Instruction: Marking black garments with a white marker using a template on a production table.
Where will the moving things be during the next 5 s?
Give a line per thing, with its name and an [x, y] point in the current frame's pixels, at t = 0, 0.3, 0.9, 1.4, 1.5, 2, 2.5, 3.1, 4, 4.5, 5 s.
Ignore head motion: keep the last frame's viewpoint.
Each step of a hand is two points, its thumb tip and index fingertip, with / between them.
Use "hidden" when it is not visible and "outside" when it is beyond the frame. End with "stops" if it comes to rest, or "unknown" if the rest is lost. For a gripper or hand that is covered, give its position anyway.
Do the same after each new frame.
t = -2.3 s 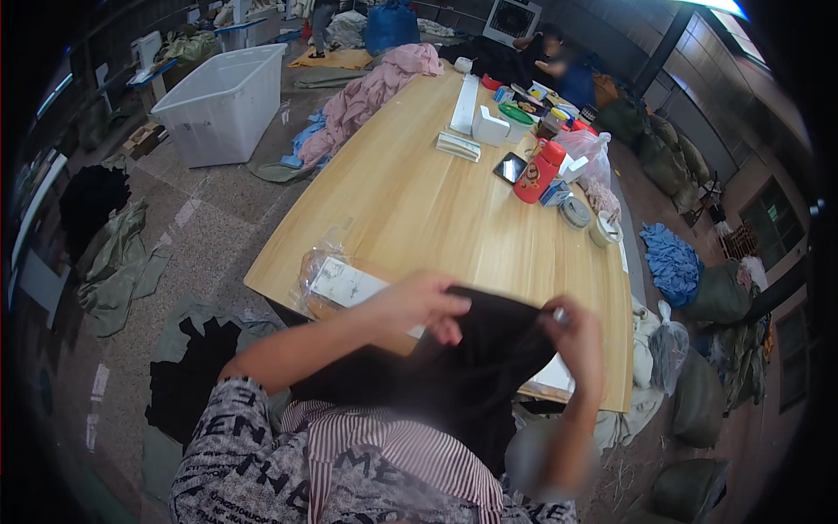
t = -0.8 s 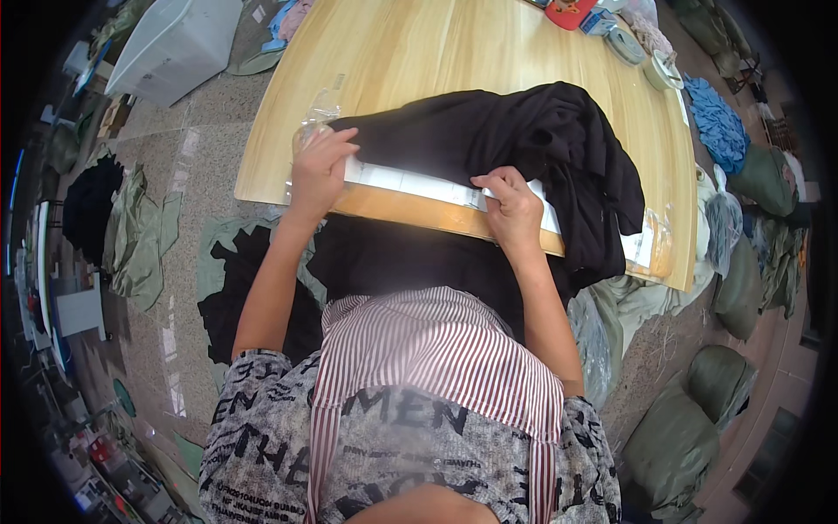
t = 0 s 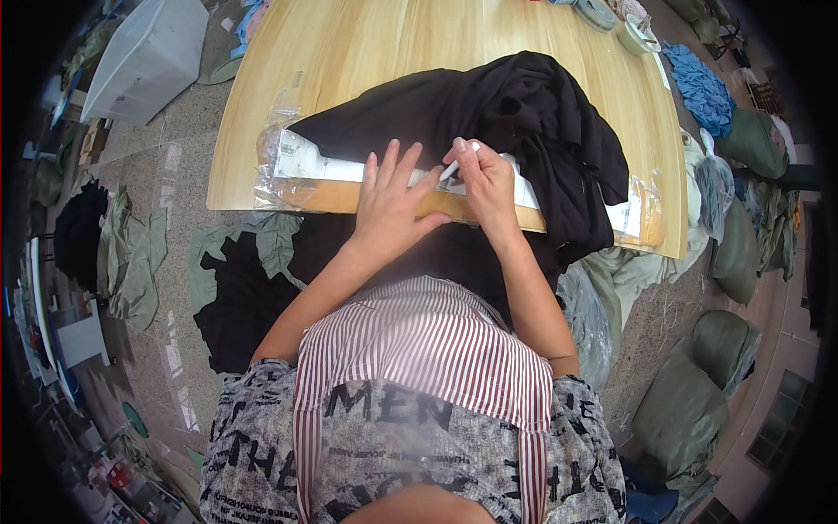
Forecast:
white marker: [457, 162] [455, 155] [440, 158] [393, 154] [391, 148] [525, 155] [384, 127] [430, 184] [674, 184] [609, 186] [464, 221]
black garment: [498, 121] [496, 121] [496, 120] [487, 115] [485, 113] [497, 110] [175, 236] hidden hidden hidden hidden
black garment: hidden hidden hidden hidden hidden hidden hidden hidden [451, 215] [505, 184] [546, 202]
left hand: [442, 219]/[439, 170] [443, 220]/[440, 171] [447, 220]/[438, 172] [445, 213]/[438, 171] [445, 211]/[438, 171] [399, 114]/[409, 109] [249, 300]/[249, 298] [285, 253]/[280, 263] [282, 156]/[276, 134] [439, 234]/[433, 214] [396, 223]/[392, 203]
right hand: [454, 149]/[447, 160] [447, 151]/[443, 153] [428, 156]/[438, 157] [385, 159]/[386, 148] [383, 155]/[385, 145] [516, 143]/[514, 157] [375, 127]/[376, 130] [418, 195]/[404, 195] [653, 161]/[653, 161] [588, 176]/[600, 166] [452, 246]/[458, 225]

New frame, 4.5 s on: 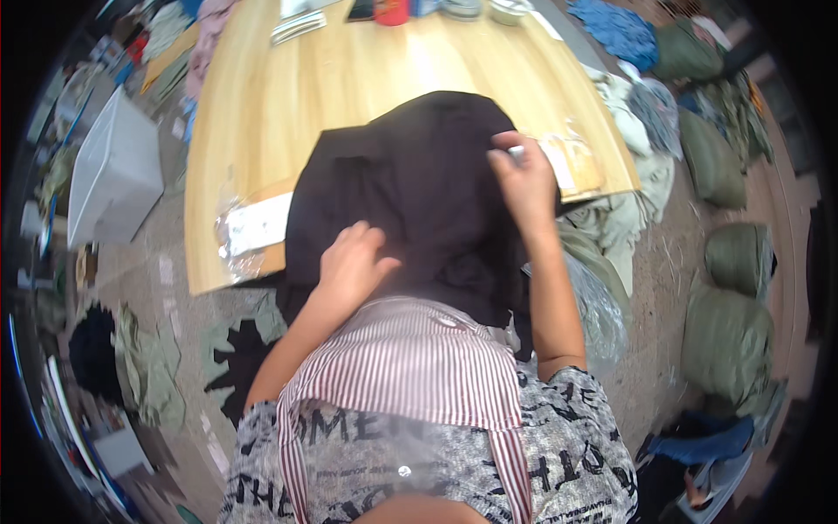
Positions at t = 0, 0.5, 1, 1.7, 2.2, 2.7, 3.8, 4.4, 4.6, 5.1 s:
white marker: [516, 152] [386, 241] [433, 213] [404, 188] [400, 192] [399, 197] [324, 193] [350, 161] [372, 208] [394, 208]
black garment: [419, 196] [456, 195] [327, 296] [337, 261] [341, 262] [344, 267] [328, 268] [336, 267] [328, 276] [353, 275]
left hand: [384, 263]/[372, 248] [322, 263]/[313, 248] [172, 284]/[187, 264] [264, 230]/[269, 227] [271, 230]/[265, 226] [378, 239]/[371, 211] [381, 239]/[371, 209] [360, 224]/[357, 206] [345, 208]/[343, 203] [355, 234]/[360, 210]
right hand: [491, 154]/[499, 139] [381, 266]/[384, 247] [407, 281]/[369, 256] [385, 189]/[389, 183] [388, 193]/[391, 188] [388, 195]/[391, 190] [320, 196]/[323, 191] [343, 156]/[344, 170] [363, 203]/[356, 210] [383, 214]/[375, 213]

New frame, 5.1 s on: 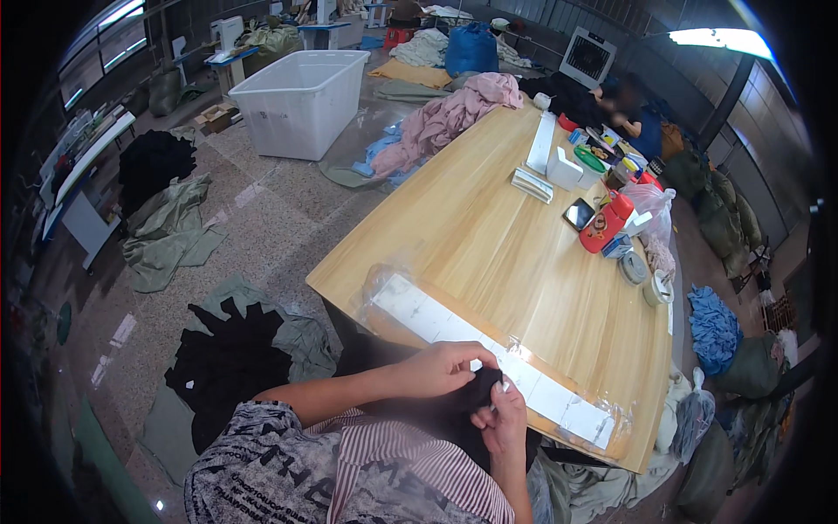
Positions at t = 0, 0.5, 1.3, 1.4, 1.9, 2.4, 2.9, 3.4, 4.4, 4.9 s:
white marker: [504, 385] [527, 407] [550, 403] [633, 354] [505, 357] [491, 374] [491, 367] [503, 372] [487, 338] [472, 320]
black garment: [439, 400] [455, 403] [449, 399] [518, 374] [537, 345] [517, 339] [521, 339] [524, 342] [521, 336] [529, 337]
left hand: [470, 379]/[488, 368] [459, 357]/[465, 351] [468, 337]/[470, 330] [527, 306]/[531, 299] [440, 259]/[448, 256] [399, 298]/[404, 297] [389, 296]/[397, 296] [459, 394]/[473, 361] [461, 390]/[473, 362] [469, 376]/[478, 351]
right hand: [496, 383]/[489, 376] [504, 406]/[508, 401] [534, 401]/[536, 388] [615, 361]/[617, 352] [512, 349]/[510, 340] [493, 376]/[486, 366] [498, 369]/[490, 363] [494, 369]/[490, 363] [472, 333]/[472, 335] [465, 321]/[465, 327]

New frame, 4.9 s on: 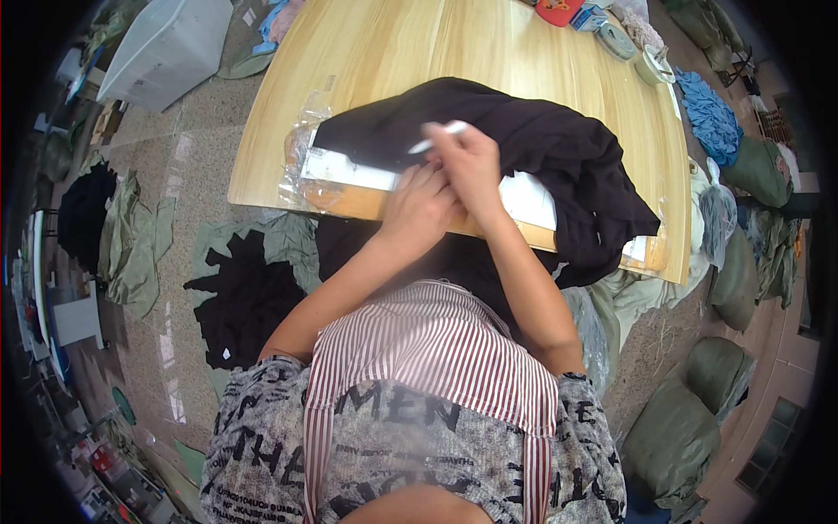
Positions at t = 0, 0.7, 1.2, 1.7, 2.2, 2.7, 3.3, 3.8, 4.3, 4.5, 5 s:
white marker: [437, 138] [408, 133] [471, 202] [410, 232] [442, 253] [512, 269] [503, 194] [494, 193] [494, 183] [494, 191] [468, 168]
black garment: [517, 138] [191, 110] hidden hidden hidden hidden hidden hidden hidden hidden hidden
black garment: hidden hidden hidden [369, 278] [378, 297] [401, 281] [408, 220] [415, 218] [405, 225] [396, 227] [395, 225]
left hand: [461, 206]/[460, 172] [195, 225]/[196, 236] [350, 259]/[342, 244] [323, 286]/[326, 251] [242, 326]/[287, 343] [335, 269]/[346, 258] [349, 159]/[352, 158] [347, 162]/[345, 155] [452, 209]/[460, 195] [450, 209]/[460, 196] [450, 209]/[467, 195]
right hand: [429, 142]/[432, 150] [401, 137]/[407, 125] [460, 197]/[444, 199] [391, 236]/[375, 232] [404, 288]/[412, 277] [481, 284]/[484, 270] [486, 183]/[493, 180] [485, 186]/[491, 180] [485, 179]/[488, 175] [493, 159]/[485, 164] [459, 167]/[463, 164]

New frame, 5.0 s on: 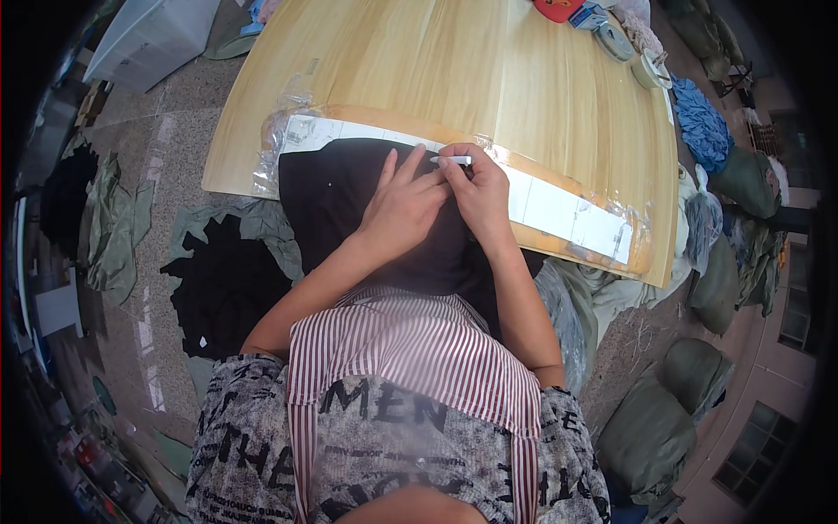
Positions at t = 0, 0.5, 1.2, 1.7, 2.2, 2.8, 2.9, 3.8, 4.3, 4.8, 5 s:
white marker: [452, 160] [406, 141] [467, 126] [459, 225] [485, 237] hidden hidden [469, 174] [466, 177] [468, 174] [451, 164]
black garment: [373, 216] [363, 217] [377, 214] [423, 248] [410, 259] [627, 130] [609, 112] [496, 138] [509, 144] stops
left hand: [431, 201]/[449, 188] [438, 203]/[447, 178] [409, 181]/[416, 165] [404, 272]/[413, 259] [378, 212]/[381, 198] outside outside [320, 139]/[324, 136] [391, 181]/[398, 162] [440, 231]/[445, 174] [442, 232]/[442, 174]
right hand: [442, 159]/[446, 156] [402, 143]/[406, 137] [465, 112]/[455, 126] [435, 218]/[433, 227] [456, 239]/[450, 246] unknown

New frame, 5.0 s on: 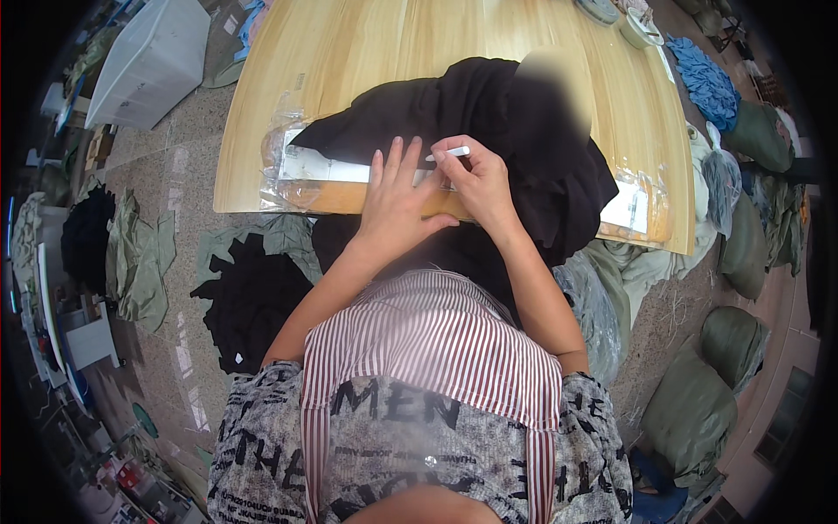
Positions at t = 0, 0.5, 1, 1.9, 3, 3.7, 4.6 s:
white marker: [448, 153] [442, 144] [395, 147] [462, 214] [428, 254] [500, 188] [496, 162]
black garment: [498, 127] [500, 126] [490, 126] [321, 64] hidden hidden hidden
black garment: hidden hidden hidden hidden [340, 246] [497, 170] [471, 173]
left hand: [451, 222]/[442, 165] [454, 218]/[442, 162] [454, 213]/[451, 170] [140, 52]/[143, 56] [291, 208]/[296, 206] [436, 225]/[413, 190] [430, 221]/[419, 191]
right hand: [439, 151]/[438, 153] [431, 149]/[444, 151] [390, 152]/[391, 142] [457, 211]/[454, 216] [414, 261]/[411, 241] [485, 189]/[498, 173] [457, 166]/[465, 154]

